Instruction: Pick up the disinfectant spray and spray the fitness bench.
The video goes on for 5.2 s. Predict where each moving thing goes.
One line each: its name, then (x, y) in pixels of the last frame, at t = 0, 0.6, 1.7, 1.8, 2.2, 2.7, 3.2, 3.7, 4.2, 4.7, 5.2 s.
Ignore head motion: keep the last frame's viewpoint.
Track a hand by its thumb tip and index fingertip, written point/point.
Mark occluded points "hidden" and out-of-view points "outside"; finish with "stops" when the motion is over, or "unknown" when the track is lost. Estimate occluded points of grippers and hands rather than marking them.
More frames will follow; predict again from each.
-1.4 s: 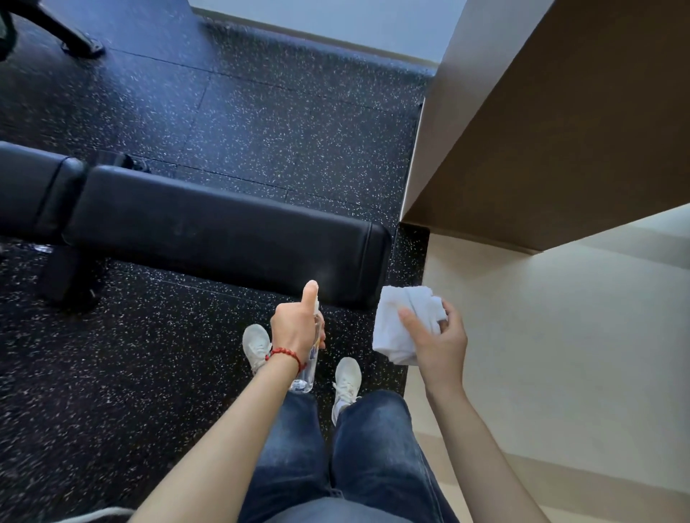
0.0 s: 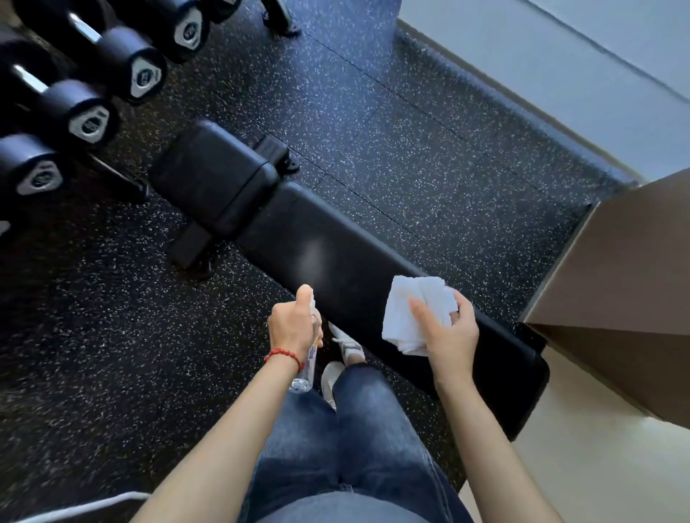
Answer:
small clear spray bottle: (307, 352) (250, 261) (58, 176) (37, 173) outside outside outside outside outside outside outside
folded white cloth: (416, 313) (344, 208) (140, 127) (124, 121) (44, 112) outside outside outside outside outside outside
left hand: (312, 285)/(324, 325) (234, 192)/(257, 241) (55, 120)/(60, 156) (27, 113)/(43, 153) outside outside outside outside outside outside outside
right hand: (410, 300)/(440, 286) (334, 194)/(359, 176) (125, 111)/(154, 94) (106, 106)/(135, 86) (13, 96)/(45, 74) outside outside outside outside outside outside

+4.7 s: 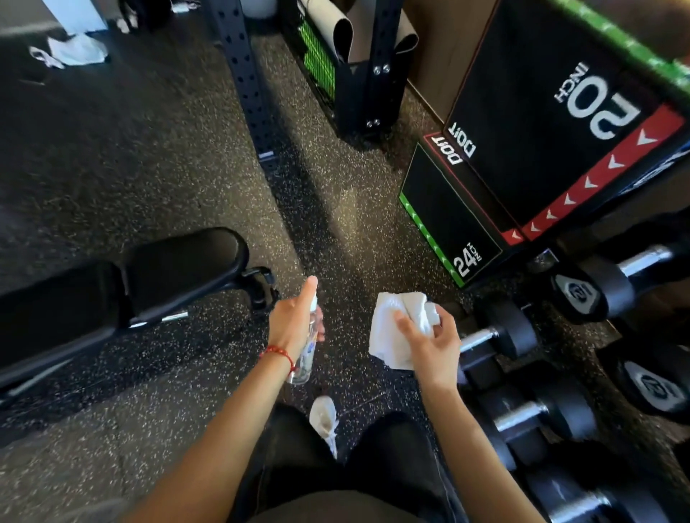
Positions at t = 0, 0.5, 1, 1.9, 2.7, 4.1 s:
small clear spray bottle: (307, 341) (338, 210) (360, 122) (422, 33) outside outside
folded white cloth: (401, 328) (407, 203) (416, 113) (466, 47) outside outside
left hand: (314, 278)/(320, 317) (340, 163)/(347, 195) (366, 86)/(371, 112) (447, 5)/(435, 31) outside outside
right hand: (398, 309)/(428, 301) (405, 184)/(428, 187) (413, 86)/(432, 110) (471, 31)/(488, 45) outside outside

